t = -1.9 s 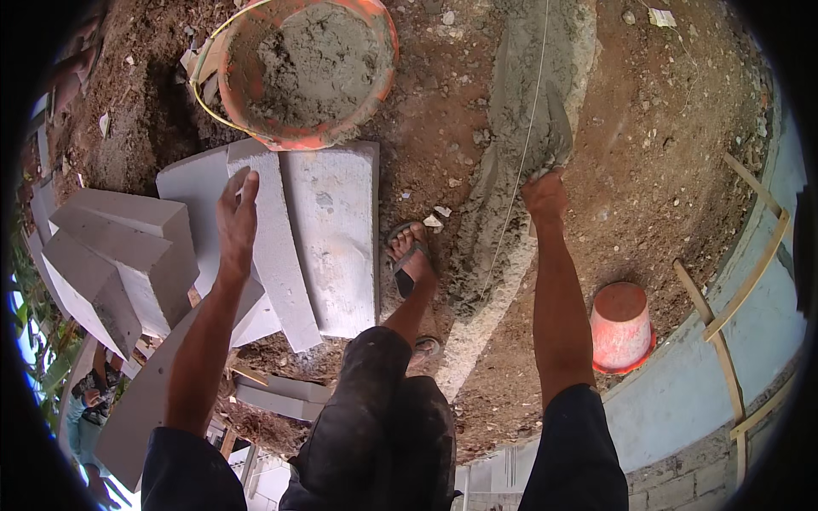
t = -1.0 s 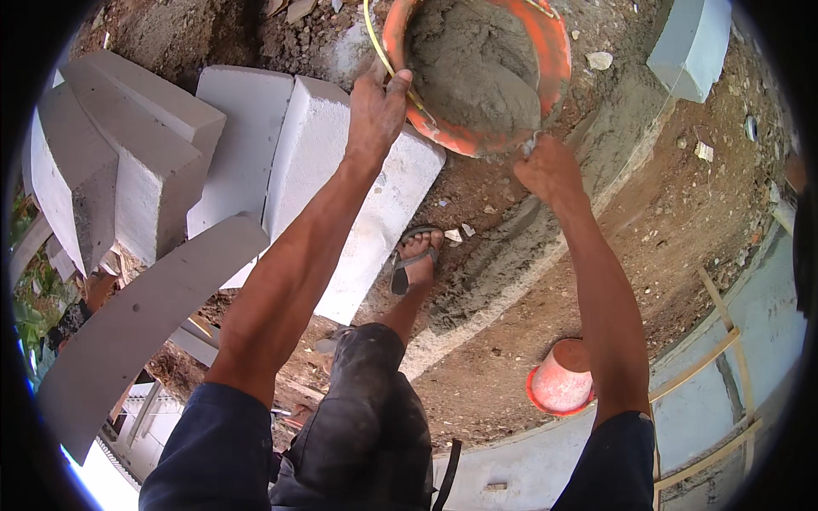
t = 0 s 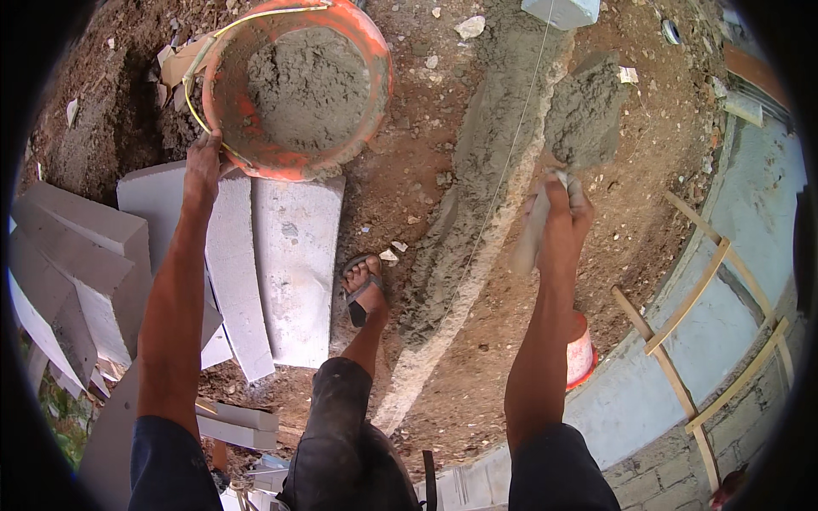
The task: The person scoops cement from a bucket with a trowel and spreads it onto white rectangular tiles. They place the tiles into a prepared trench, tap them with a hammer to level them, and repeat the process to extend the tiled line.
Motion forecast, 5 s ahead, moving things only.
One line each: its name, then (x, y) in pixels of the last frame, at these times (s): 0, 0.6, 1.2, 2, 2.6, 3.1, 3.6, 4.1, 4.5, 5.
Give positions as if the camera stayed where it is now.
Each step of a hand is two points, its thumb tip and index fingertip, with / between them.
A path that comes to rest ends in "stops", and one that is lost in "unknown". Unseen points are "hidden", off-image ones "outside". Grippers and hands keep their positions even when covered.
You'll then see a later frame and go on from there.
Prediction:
steel trowel with wooden handle: (578, 128) (572, 88) (534, 75) (535, 143) (502, 223) (481, 209) (176, 124) (426, 375) (440, 409) (356, 455)
left hand: (217, 129)/(229, 131) (223, 126)/(233, 131) (227, 129)/(237, 132) (226, 125)/(237, 129) (231, 122)/(239, 129) (301, 353)/(298, 344) (222, 431)/(224, 426) (250, 451)/(251, 444) (286, 458)/(280, 448) (320, 486)/(326, 485)
right hand: (550, 177)/(542, 174) (581, 105)/(573, 120) (566, 109)/(573, 98) (543, 172)/(552, 175) (507, 265)/(520, 267) (466, 324)/(496, 286) (236, 252)/(260, 176) (431, 424)/(443, 411) (449, 442)/(469, 424) (396, 477)/(403, 472)

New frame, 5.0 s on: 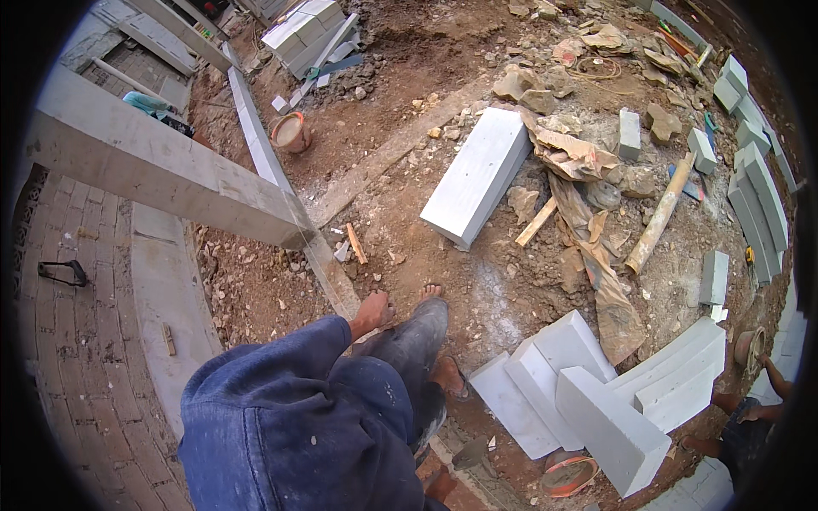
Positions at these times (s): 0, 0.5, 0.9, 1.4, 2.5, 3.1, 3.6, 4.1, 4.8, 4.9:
steel trowel with wooden handle: (469, 455) (521, 390) (501, 222) (435, 136) (347, 142) (306, 226) (319, 241) (298, 282) (306, 382) (326, 403)
orange bucket of smooth beige mortar: (291, 133) (291, 133) (291, 133) (291, 133) (295, 129) (312, 126) (353, 125) (389, 176) (466, 328) (470, 335)
left hand: (393, 311)/(385, 309) (355, 241)/(353, 249) (328, 269)/(325, 270) (289, 208)/(288, 215) (292, 141)/(293, 143) (297, 130)/(297, 131) (331, 122)/(334, 119) (386, 147)/(390, 146) (455, 311)/(455, 316) (460, 319)/(461, 323)
right hand: (441, 468)/(441, 469) (500, 394)/(499, 404) (490, 234)/(496, 245) (428, 145)/(434, 154) (331, 145)/(334, 152) (276, 219)/(274, 235) (295, 220)/(292, 240) (287, 247)/(287, 254) (290, 345)/(288, 343) (305, 368)/(303, 365)

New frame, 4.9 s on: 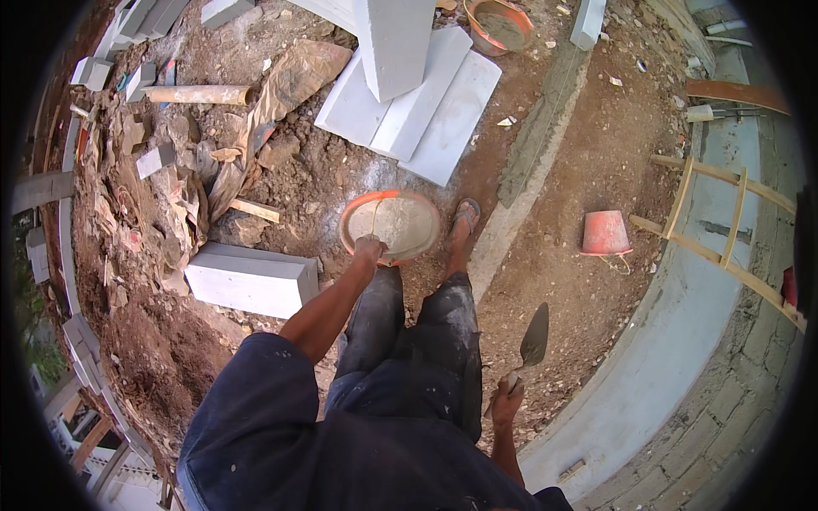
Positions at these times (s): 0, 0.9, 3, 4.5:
steel trowel with wooden handle: (533, 341) (537, 234) (428, 243) (408, 81)
orange bucket of smooth beige mortar: (391, 226) (395, 223) (410, 203) (410, 203)
white rectangular concrete block: (394, 45) (394, 45) (321, 55) (337, 37)
left hand: (380, 246)/(383, 242) (383, 255)/(379, 254) (281, 9)/outside (332, 14)/outside
right hand: (501, 382)/(502, 384) (543, 271)/(540, 271) (452, 258)/(459, 255) (394, 123)/(403, 121)

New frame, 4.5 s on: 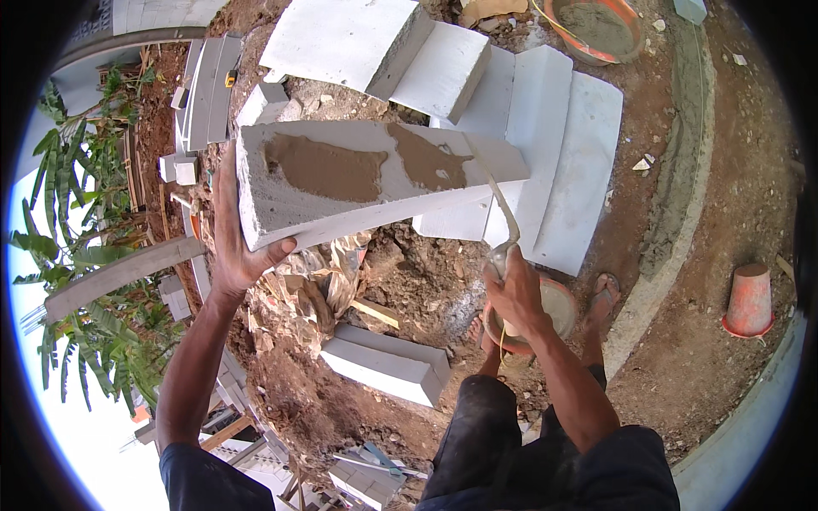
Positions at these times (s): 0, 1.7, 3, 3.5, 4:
steel trowel with wooden handle: (493, 192) (553, 349) (556, 264) (555, 313) (560, 345)
white rectangular concrete block: (364, 176) (332, 172) (338, 164) (362, 161) (386, 158)
left hand: (297, 247)/(237, 145) (190, 211)/(187, 186) (205, 219)/(193, 195) unknown
right hand: (484, 271)/(497, 260) (578, 370)/(589, 358) (551, 309)/(563, 300) (560, 336)/(567, 333) (594, 367)/(603, 357)

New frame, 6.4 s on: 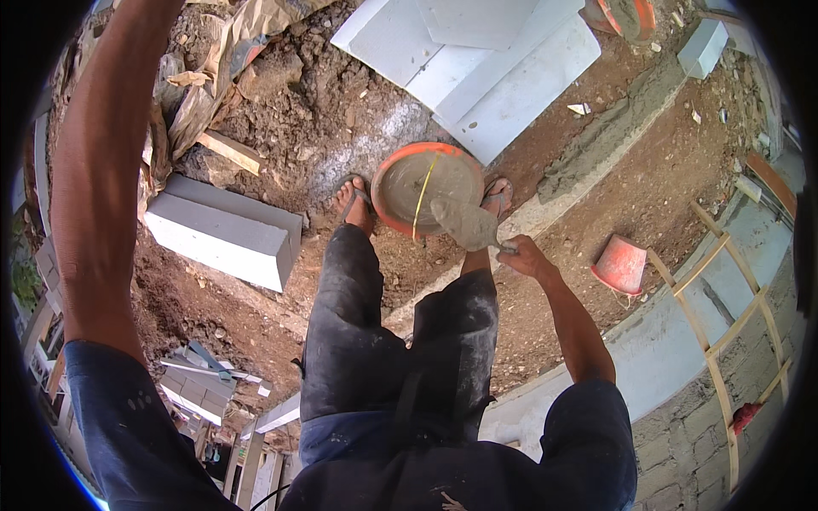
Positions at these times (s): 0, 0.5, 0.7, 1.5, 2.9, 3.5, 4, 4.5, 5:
steel trowel with wooden handle: (469, 226) hidden hidden (702, 30) (547, 210) hidden hidden hidden hidden
white rectangular concrete block: (473, 19) outside outside outside outside outside (714, 162) (676, 270) (671, 173)

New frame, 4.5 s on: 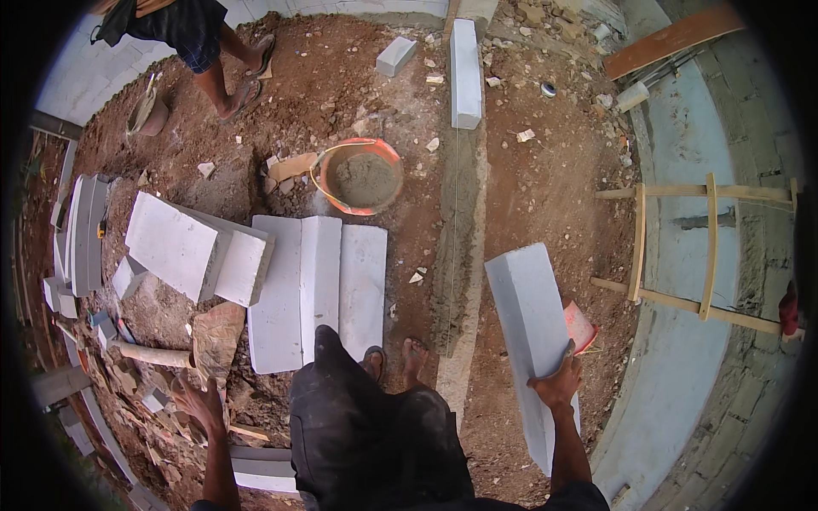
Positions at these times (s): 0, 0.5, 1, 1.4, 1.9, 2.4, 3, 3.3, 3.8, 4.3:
white rectangular concrete block: (537, 351) (503, 255) (483, 197) (477, 195) (478, 194) (476, 193) (466, 176) stops
left hand: (211, 379)/(182, 368) (420, 300)/(417, 282) (437, 285)/(430, 267) (442, 279)/(434, 263) (449, 275)/(441, 260) (461, 271)/(453, 259) (325, 193)/(310, 198) (322, 193)/(306, 204) (311, 188)/(316, 197) (305, 160)/(301, 166)
right hand: (531, 383)/(574, 340) (495, 272)/(530, 253) (474, 205)/(503, 199) (469, 201)/(501, 193) (466, 201)/(497, 193) (460, 198)/(498, 191) (462, 166)/(482, 162) (413, 159)/(413, 157) (385, 157)/(397, 158) unknown

